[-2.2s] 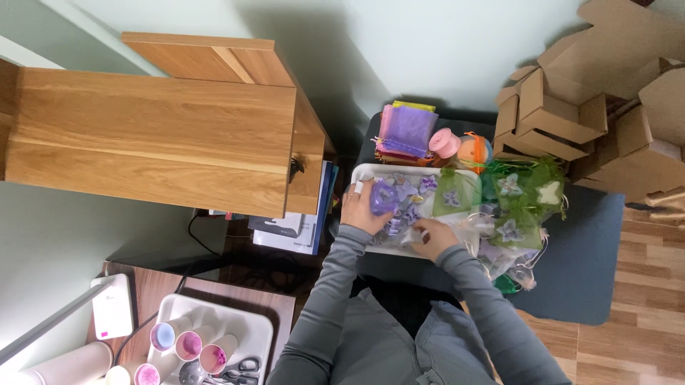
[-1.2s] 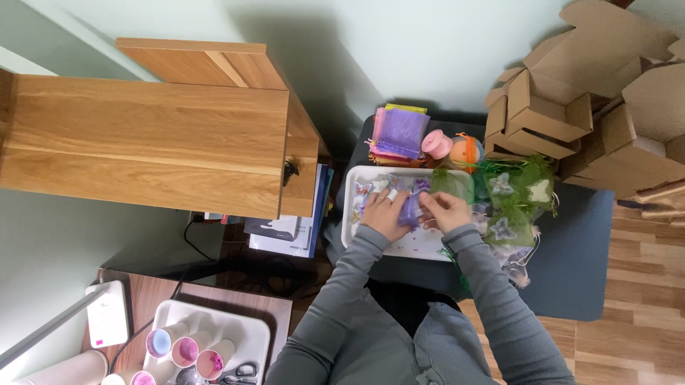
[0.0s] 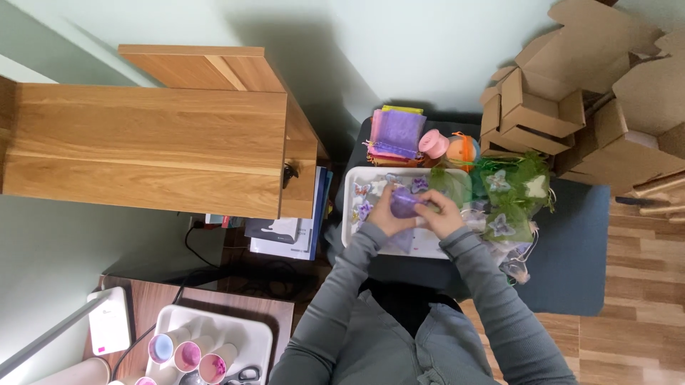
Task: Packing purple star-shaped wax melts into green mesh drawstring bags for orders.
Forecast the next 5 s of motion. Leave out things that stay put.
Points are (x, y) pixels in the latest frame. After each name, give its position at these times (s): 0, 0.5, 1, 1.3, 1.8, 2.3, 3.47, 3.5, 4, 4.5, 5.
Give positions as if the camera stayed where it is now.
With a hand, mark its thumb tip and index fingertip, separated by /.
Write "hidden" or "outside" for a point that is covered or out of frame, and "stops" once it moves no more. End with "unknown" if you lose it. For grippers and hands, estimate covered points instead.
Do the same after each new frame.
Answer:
purple mesh drawstring bag: (401, 218) (417, 214) (418, 211) (417, 208) (414, 208) (409, 213) (439, 231) (439, 232) (434, 236) stops
purple star-shaped wax melt: hidden (410, 225) (413, 223) (411, 221) (407, 218) (409, 220) (438, 237) stops
left hand: (419, 221)/(401, 186) (410, 205)/(407, 201) (403, 191)/(402, 188) (394, 187)/(393, 183) (375, 181)/(378, 178) (392, 176)/(395, 174) (391, 189)/(386, 180) (392, 189)/(387, 181) (393, 186)/(394, 181) (384, 167)/(377, 160) (383, 160)/(381, 154)
right hand: (417, 208)/(419, 203) (434, 198)/(440, 186) (442, 192)/(440, 191) (451, 189)/(449, 186) (478, 187)/(473, 189) (467, 188)/(457, 192) (449, 234)/(457, 225) (451, 234)/(458, 224) (441, 211)/(448, 208) (407, 164)/(409, 157) (404, 156)/(408, 148)

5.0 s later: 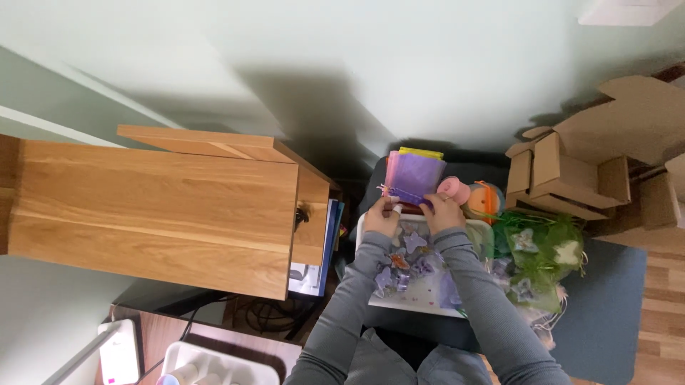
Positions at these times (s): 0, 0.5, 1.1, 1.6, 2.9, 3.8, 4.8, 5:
purple mesh drawstring bag: (415, 178) (417, 181) (417, 186) (438, 206) (482, 228) (429, 263) (429, 278) (414, 276)
left hand: (399, 208)/(396, 200) (397, 205)/(394, 198) (398, 209)/(395, 200) (419, 229)/(414, 218) (409, 209)/(388, 180) (417, 268)/(415, 265) (429, 317)/(433, 270) (424, 298)/(412, 256)
right hand: (422, 205)/(426, 196) (420, 208)/(424, 202) (419, 204)/(423, 201) (431, 228)/(439, 229) (485, 233)/(490, 237) (450, 265)/(450, 264) (427, 287)/(422, 274) (431, 279)/(427, 269)

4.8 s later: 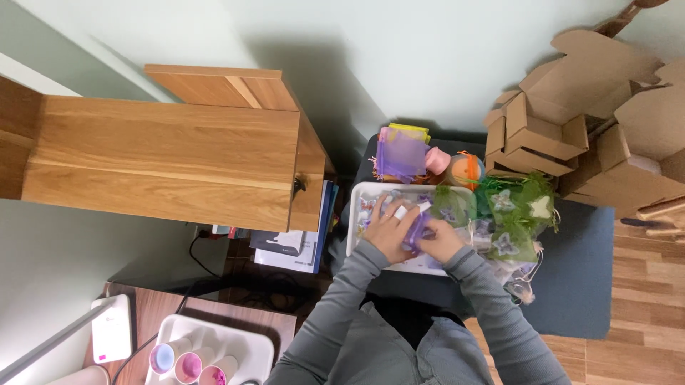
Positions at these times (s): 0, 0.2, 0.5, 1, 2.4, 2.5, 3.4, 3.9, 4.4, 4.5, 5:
purple mesh drawstring bag: (416, 228) (403, 226) (390, 221) (387, 222) (404, 221) (403, 221) (411, 226) (412, 207) (414, 216) (416, 217) (440, 227)
purple butterfly-shaped wax melt: hidden hidden (412, 227) (411, 229) (405, 223) (404, 223) (406, 234) hidden hidden hidden (440, 232)
left hand: (416, 258)/(418, 210) (411, 244)/(400, 206) (395, 237)/(383, 203) (394, 237)/(379, 202) (409, 233)/(393, 196) (418, 229)/(392, 197) (398, 208)/(394, 197) (369, 199)/(368, 193) (405, 206)/(409, 197) (407, 209)/(409, 201) (395, 204)/(386, 188)
right hand: (415, 241)/(410, 231) (418, 229)/(414, 220) (419, 243)/(424, 230) (411, 245)/(418, 222) (406, 237)/(409, 221) (410, 235)/(411, 226) (440, 220)/(436, 207) (460, 214)/(456, 205) (447, 224)/(438, 204) (424, 240)/(423, 202) (436, 230)/(439, 225)

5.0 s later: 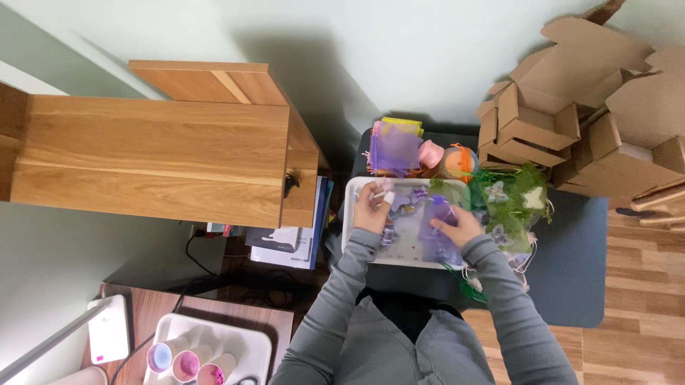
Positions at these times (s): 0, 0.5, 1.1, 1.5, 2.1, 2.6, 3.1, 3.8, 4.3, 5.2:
purple mesh drawstring bag: (397, 148) (397, 148) (397, 148) (397, 148) (404, 174) (410, 199) (407, 198) (406, 206) (403, 203) (393, 214)
left hand: (391, 198)/(382, 183) (394, 200)/(389, 187) (382, 186)/(378, 176) (379, 175)/(370, 165) (374, 174)/(386, 181) (391, 205)/(395, 207) (411, 219)/(403, 216) (413, 227)/(402, 225) (400, 214)/(390, 219) (403, 236)/(392, 193)
right hand: (433, 223)/(436, 218) (459, 218)/(460, 203) (416, 180)/(416, 169) (412, 172)/(410, 163) (426, 182)/(421, 175) (433, 214)/(427, 210) (413, 220)/(414, 212) (416, 219)/(416, 214) (417, 219)/(417, 215) (412, 215)/(407, 206)

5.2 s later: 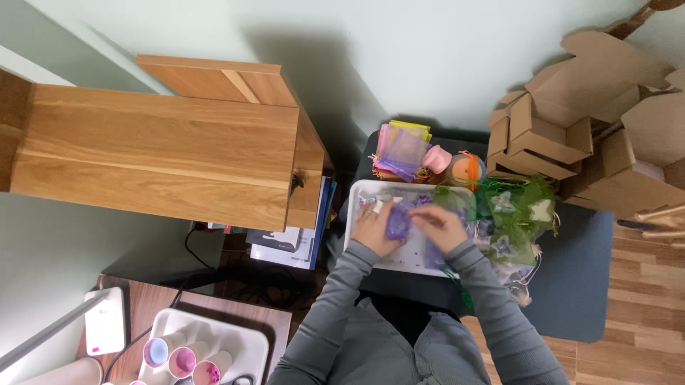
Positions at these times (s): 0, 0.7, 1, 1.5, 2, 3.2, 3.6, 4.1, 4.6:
purple mesh drawstring bag: (398, 221) (379, 217) (381, 215) (394, 220) (398, 216) (427, 211) (425, 209) (418, 223) (424, 223)
purple star-shaped wax melt: hidden (400, 206) (409, 203) (398, 220) hidden (422, 223) (418, 228) (413, 234) (419, 234)
left hand: (406, 244)/(397, 200) (387, 232)/(368, 193) (387, 231)/(370, 190) (400, 231)/(388, 191) (402, 223)/(383, 186) (413, 225)/(410, 212) (412, 222)/(407, 209) (394, 198)/(401, 196) (409, 206)/(409, 204)
right hand: (416, 223)/(412, 213) (409, 213)/(401, 194) (408, 213)/(410, 194) (402, 225)/(399, 215) (398, 223)/(397, 212) (444, 192)/(451, 180) (425, 215)/(422, 206) (435, 207)/(428, 201) (452, 201)/(438, 203)

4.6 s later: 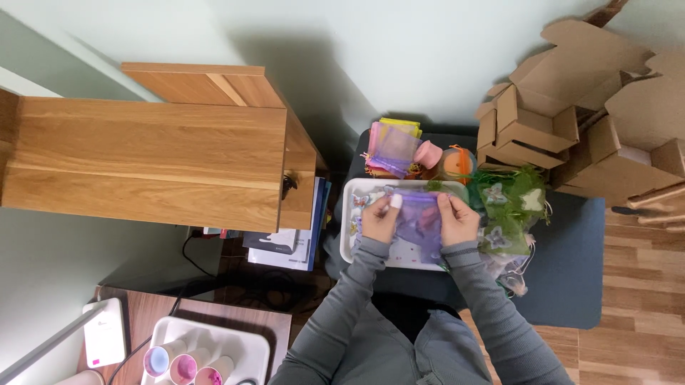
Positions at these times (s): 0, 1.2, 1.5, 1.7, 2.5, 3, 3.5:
purple mesh drawstring bag: (417, 218) (418, 215) (415, 212) (442, 196) (458, 208) (463, 196) (463, 208)
purple star-shaped wax melt: (412, 230) (410, 223) (409, 222) (438, 206) hidden hidden hidden
left hand: (401, 202)/(402, 201) (405, 196)/(413, 193) (396, 186)/(404, 182) (396, 193)/(386, 173) (446, 242)/(426, 215) (447, 239)/(435, 211) (384, 195)/(382, 182)
right hand: (442, 195)/(430, 198) (432, 216)/(436, 189) (415, 227)/(416, 205) (440, 210)/(443, 196) (469, 215)/(475, 204) (460, 198)/(470, 186) (395, 192)/(399, 174)

